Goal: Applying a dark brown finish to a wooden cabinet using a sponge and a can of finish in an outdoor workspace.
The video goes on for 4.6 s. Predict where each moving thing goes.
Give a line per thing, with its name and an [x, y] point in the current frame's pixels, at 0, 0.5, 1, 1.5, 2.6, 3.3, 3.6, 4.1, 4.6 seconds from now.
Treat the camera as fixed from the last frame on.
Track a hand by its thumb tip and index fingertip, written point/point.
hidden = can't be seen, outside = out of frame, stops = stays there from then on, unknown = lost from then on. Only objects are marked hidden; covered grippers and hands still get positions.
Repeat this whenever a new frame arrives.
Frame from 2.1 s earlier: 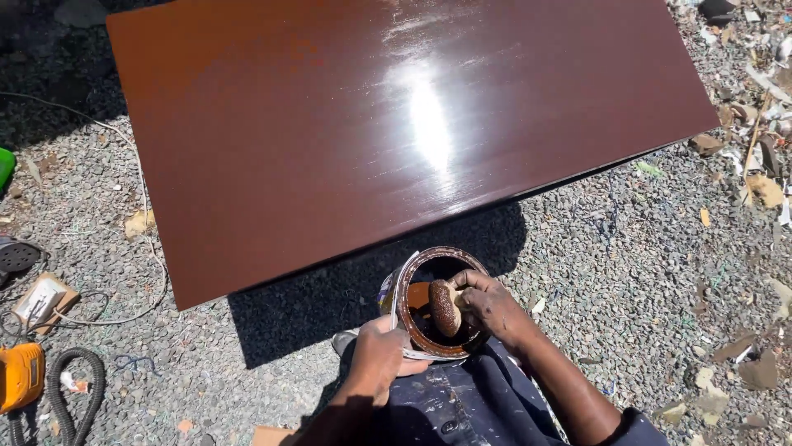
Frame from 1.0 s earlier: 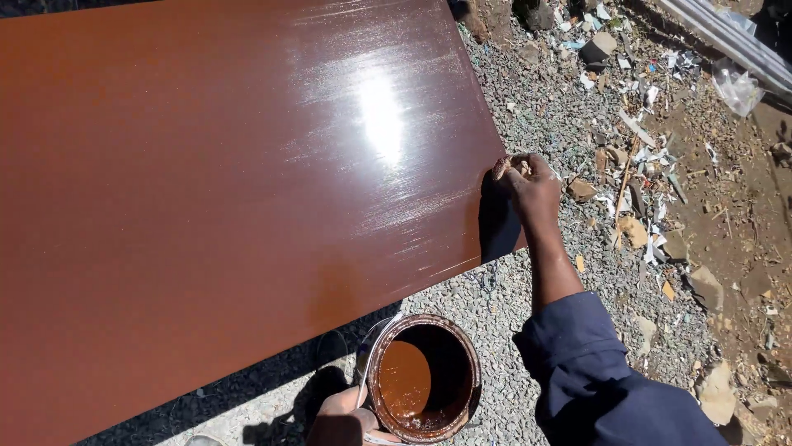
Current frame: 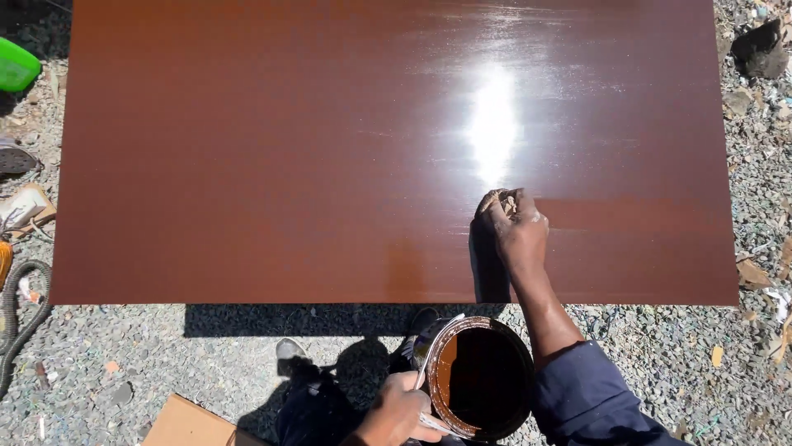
finish-soaked sponge pad: [497, 203] [308, 196] [75, 210] outside [191, 404] [208, 430] [189, 430] [166, 443] [169, 428]
open can of brown finish: [475, 375] [336, 373] [219, 382] [137, 405] [150, 409] [173, 408] [180, 405] [191, 397] [191, 396]
left hand: [423, 400]/[446, 385] [286, 411]/[302, 402] [190, 428]/[188, 430] outside/[111, 429] outside/[117, 436] outside/[141, 434] outside/[151, 430] outside/[164, 422] outside/[161, 433]
right hand: [494, 200]/[508, 209] [305, 192]/[315, 199] [68, 210]/[86, 207] outside/[7, 363] [197, 411]/[199, 395] [206, 411]/[209, 410] [184, 416]/[200, 415] [162, 435]/[171, 436] [177, 443]/[186, 433]

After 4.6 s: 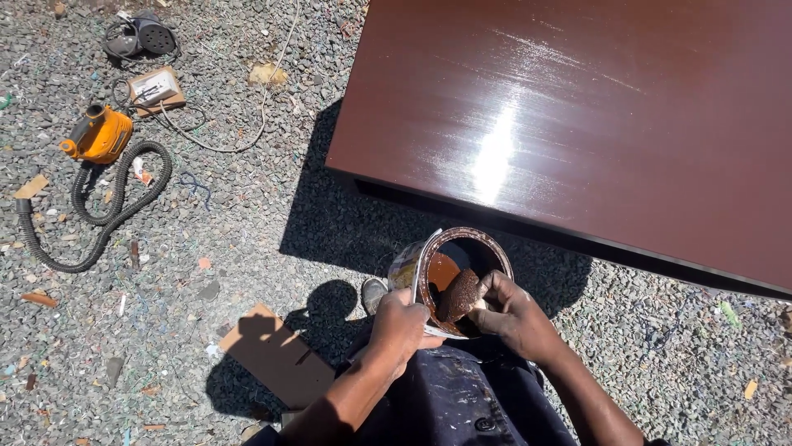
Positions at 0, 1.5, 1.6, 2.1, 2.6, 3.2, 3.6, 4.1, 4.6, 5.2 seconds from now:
finish-soaked sponge pad: [460, 296] [585, 363] [580, 355] [559, 359] [606, 353] [786, 300] outside outside [742, 183] [484, 113]
open can of brown finish: [454, 279] [586, 336] [580, 331] [567, 322] stops
left hand: [422, 314]/[434, 302] [553, 342]/[534, 321] [547, 332]/[533, 318] [538, 329]/[528, 323] unknown
right hand: [471, 309]/[480, 302] [599, 372]/[591, 365] [587, 367]/[582, 361] [570, 365]/[565, 359] [629, 363]/[613, 346] outside outside outside [738, 183]/[752, 193] [481, 109]/[490, 117]

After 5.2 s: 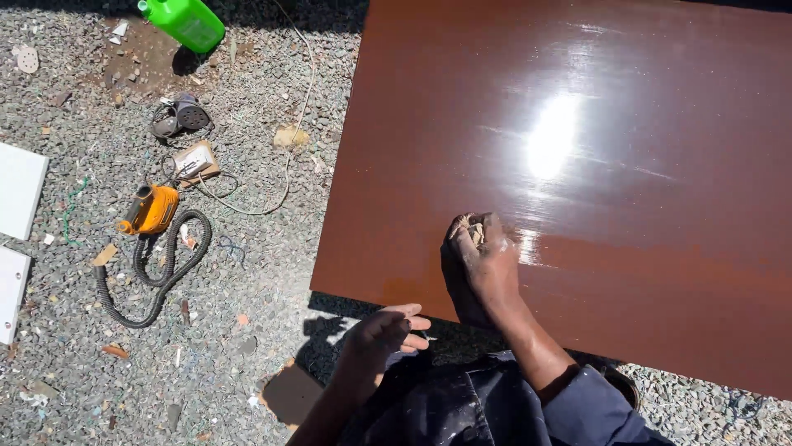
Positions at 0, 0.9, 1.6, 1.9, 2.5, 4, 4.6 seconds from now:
finish-soaked sponge pad: [468, 232] [592, 282] outside outside [563, 209] outside outside
left hand: [409, 323]/[423, 309] [523, 328]/[528, 328] outside outside [498, 297]/[508, 295] [559, 429]/outside outside
right hand: [463, 230]/[476, 235] [603, 279]/[598, 278] outside outside [554, 210]/[572, 223] outside outside

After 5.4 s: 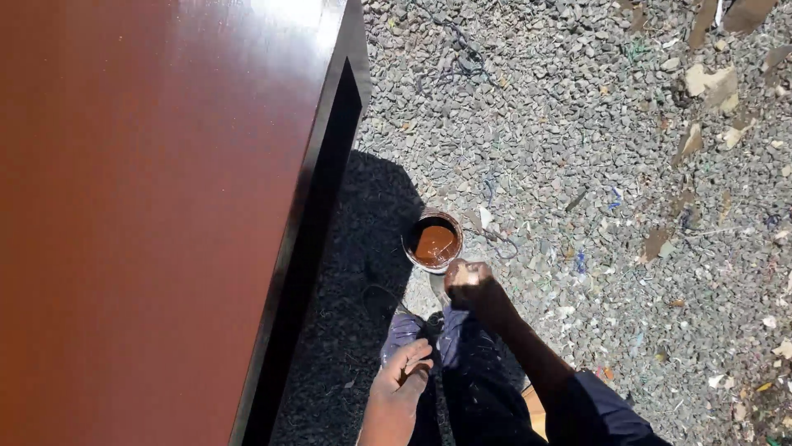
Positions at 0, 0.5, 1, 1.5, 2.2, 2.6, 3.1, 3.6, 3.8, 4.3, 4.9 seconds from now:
finish-soaked sponge pad: [462, 276] [437, 240] [433, 236] [433, 243] [435, 253] [422, 250] [454, 264] [492, 301] [463, 353] [290, 284] outside
left hand: [420, 364]/[426, 341] [420, 280]/[412, 274] [425, 290]/[426, 286] [419, 290]/[421, 283] [426, 296]/[427, 290] [428, 302]/[429, 295] [425, 316]/[428, 307] unknown
right hand: [458, 292]/[462, 273] [437, 251]/[440, 252] [443, 251]/[442, 257] [444, 241]/[439, 242] [443, 254]/[434, 247] [434, 250]/[437, 257] [459, 245]/[445, 249] [494, 292]/[494, 254] [480, 351]/[467, 299] [265, 310]/[297, 252] outside

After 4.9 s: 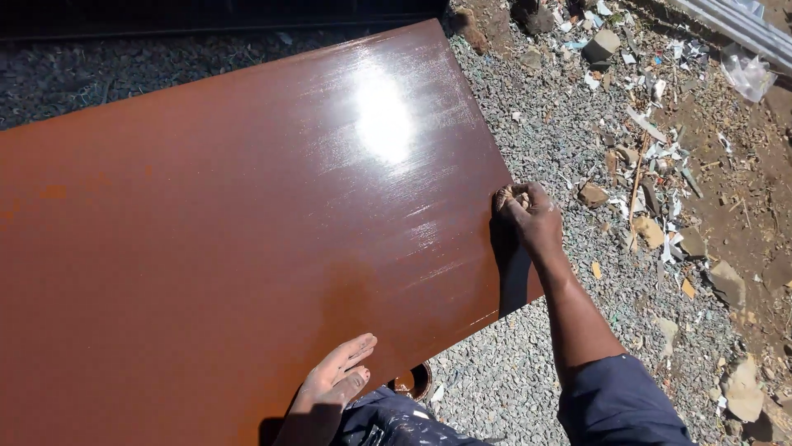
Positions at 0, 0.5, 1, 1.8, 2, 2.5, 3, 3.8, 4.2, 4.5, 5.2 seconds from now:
finish-soaked sponge pad: [509, 199] [385, 248] [122, 363] outside outside [391, 421] [401, 364] [391, 368] [380, 380] [398, 371] [398, 380]
left hand: [368, 366]/[370, 333] [292, 409]/[314, 375] outside outside outside outside [387, 419]/[375, 401] [378, 414]/[367, 400] [378, 420]/[368, 407] [378, 424]/[370, 413] [377, 431]/[370, 419]
right hand: [507, 200]/[518, 188] [385, 245]/[403, 256] [114, 363]/[137, 355] outside outside [392, 424]/[401, 418] [395, 375]/[404, 366] [395, 366]/[398, 371] [393, 381]/[392, 382] [403, 379]/[400, 377] [394, 383]/[400, 387]

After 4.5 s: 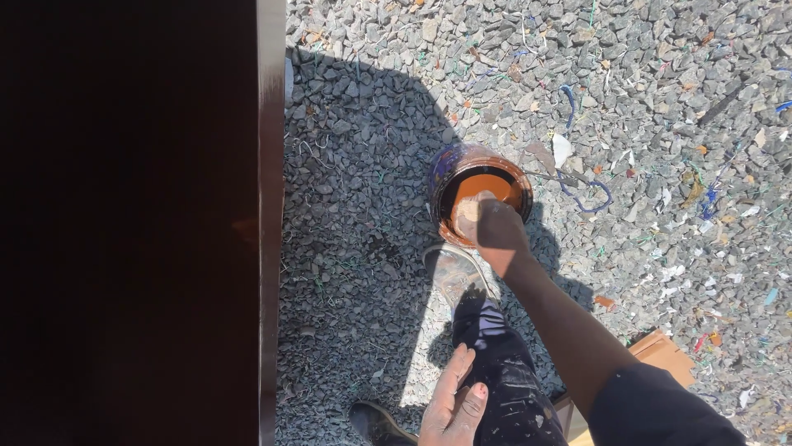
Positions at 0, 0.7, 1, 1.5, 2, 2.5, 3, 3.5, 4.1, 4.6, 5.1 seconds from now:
finish-soaked sponge pad: [467, 217] [480, 228] [456, 233] [460, 240] [461, 209] [461, 273] outside hidden hidden hidden outside
left hand: [481, 382]/[464, 346] [491, 388]/[472, 351] [492, 395]/[473, 355] [501, 403]/[480, 361] [500, 414]/[480, 369] outside/[478, 390] outside unknown
right hand: [484, 220]/[478, 221] [477, 237]/[490, 234] [473, 243]/[485, 234] [468, 228]/[465, 230] [453, 215]/[471, 200] [475, 265]/[473, 263] outside unknown

